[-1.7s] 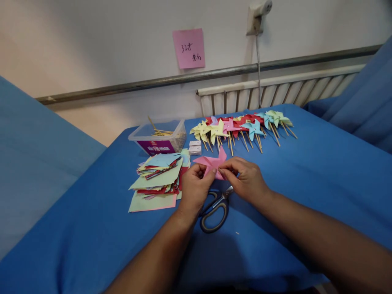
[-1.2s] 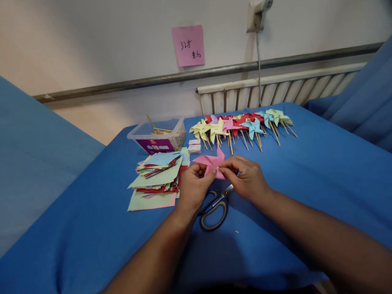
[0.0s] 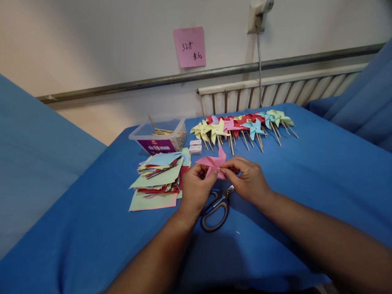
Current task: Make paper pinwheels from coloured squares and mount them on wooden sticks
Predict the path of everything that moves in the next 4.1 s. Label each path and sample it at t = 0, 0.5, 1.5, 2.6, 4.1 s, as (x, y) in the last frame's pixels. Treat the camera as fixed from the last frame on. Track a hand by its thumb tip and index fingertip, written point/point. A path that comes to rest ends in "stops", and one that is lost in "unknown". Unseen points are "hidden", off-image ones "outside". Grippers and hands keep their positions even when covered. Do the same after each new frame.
pink paper pinwheel: (215, 164) (217, 164) (219, 166) (217, 161) (227, 182)
left hand: (219, 170)/(214, 174) (220, 172)/(217, 171) (222, 172)/(217, 175) (221, 171)/(218, 166) (226, 177)/(226, 177)
right hand: (224, 170)/(221, 171) (223, 171)/(224, 154) (221, 171)/(224, 173) (227, 167)/(222, 164) (239, 159)/(235, 155)

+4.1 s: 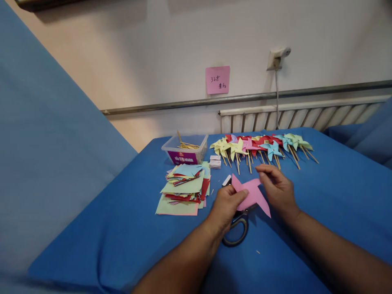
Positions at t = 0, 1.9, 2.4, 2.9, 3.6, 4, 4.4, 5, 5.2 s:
pink paper pinwheel: (250, 194) (248, 197) (244, 194) (240, 191) (229, 169) (229, 166) (226, 169) (236, 175) (236, 175)
wooden stick: hidden hidden hidden hidden (254, 198) (246, 188) (249, 178) (257, 192) (254, 194)
left hand: (250, 189)/(248, 190) (251, 192)/(251, 195) (253, 193)/(248, 200) (251, 191)/(249, 196) (231, 171)/(228, 174) (232, 167)/(227, 170) (229, 170)/(226, 172) (238, 177)/(236, 178) (239, 177)/(237, 180)
right hand: (261, 174)/(257, 170) (193, 147)/(191, 143) unknown

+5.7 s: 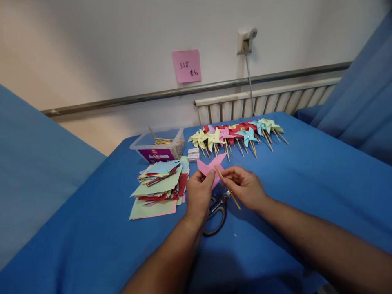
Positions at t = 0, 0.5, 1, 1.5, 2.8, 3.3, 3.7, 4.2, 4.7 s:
wooden stick: (227, 187) (226, 190) (225, 191) (227, 177) (226, 187) (232, 189) (236, 187) (231, 218) (230, 194)
right hand: (221, 180)/(221, 178) (219, 182)/(220, 182) (219, 184)/(222, 183) (226, 173)/(227, 175) (222, 186)/(219, 180) (225, 174)/(226, 181) (234, 168)/(236, 180) (223, 207)/(215, 212) (222, 181)/(221, 177)

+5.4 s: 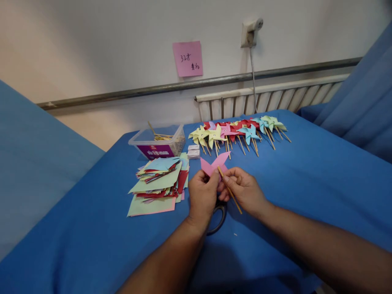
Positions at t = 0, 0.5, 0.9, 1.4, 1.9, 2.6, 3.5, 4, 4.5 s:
wooden stick: (230, 190) (227, 193) (226, 192) (227, 193) (228, 193) (230, 191) (231, 187) (231, 180) (230, 187)
left hand: (220, 170)/(218, 176) (220, 170)/(219, 176) (221, 171)/(218, 178) (220, 170)/(219, 177) (220, 171)/(219, 179) (221, 170)/(219, 179) (222, 175)/(222, 175) (228, 175)/(228, 171) (213, 168)/(210, 162)

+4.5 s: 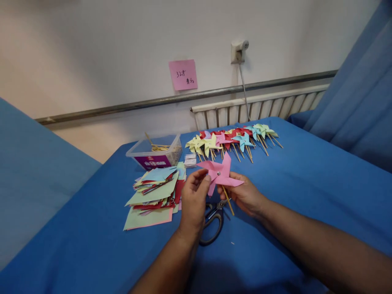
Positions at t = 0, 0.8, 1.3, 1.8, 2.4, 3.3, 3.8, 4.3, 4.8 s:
pink paper pinwheel: (219, 174) (212, 177) (214, 178) (219, 182) (223, 185) (224, 186) (222, 187) (221, 186) (221, 184)
wooden stick: (227, 195) (220, 199) (217, 203) (220, 207) (222, 211) (222, 211) (222, 211) (222, 208) (223, 207)
left hand: (209, 177)/(207, 171) (212, 177)/(210, 180) (214, 178)/(213, 178) (220, 181)/(219, 180) (223, 184)/(223, 183) (226, 185)/(223, 186) (227, 184)/(223, 185) (226, 183)/(222, 183) (225, 182)/(220, 183)
right hand: (220, 182)/(217, 182) (213, 190)/(213, 189) (223, 176)/(222, 177) (226, 174)/(225, 178) (229, 171)/(226, 174) (233, 163)/(229, 166) (224, 178)/(219, 174) (226, 180)/(219, 177) (227, 177)/(222, 169)

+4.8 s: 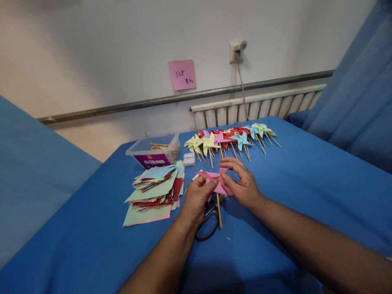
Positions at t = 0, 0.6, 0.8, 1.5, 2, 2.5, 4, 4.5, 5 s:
pink paper pinwheel: (217, 181) (211, 179) (211, 179) (209, 178) (210, 177) (206, 176) (218, 177) stops
wooden stick: (219, 204) (220, 198) (220, 199) (217, 201) (220, 199) (217, 197) (227, 203) stops
left hand: (221, 180)/(216, 181) (215, 176)/(213, 175) (214, 175)/(212, 174) (212, 176)/(212, 174) (213, 175)/(212, 172) (211, 174)/(210, 171) (212, 176)/(219, 177) stops
right hand: (223, 174)/(219, 167) (213, 186)/(216, 175) (214, 185)/(217, 174) (215, 182)/(218, 178) (216, 180)/(219, 178) (221, 172)/(220, 170) (220, 176)/(219, 171) stops

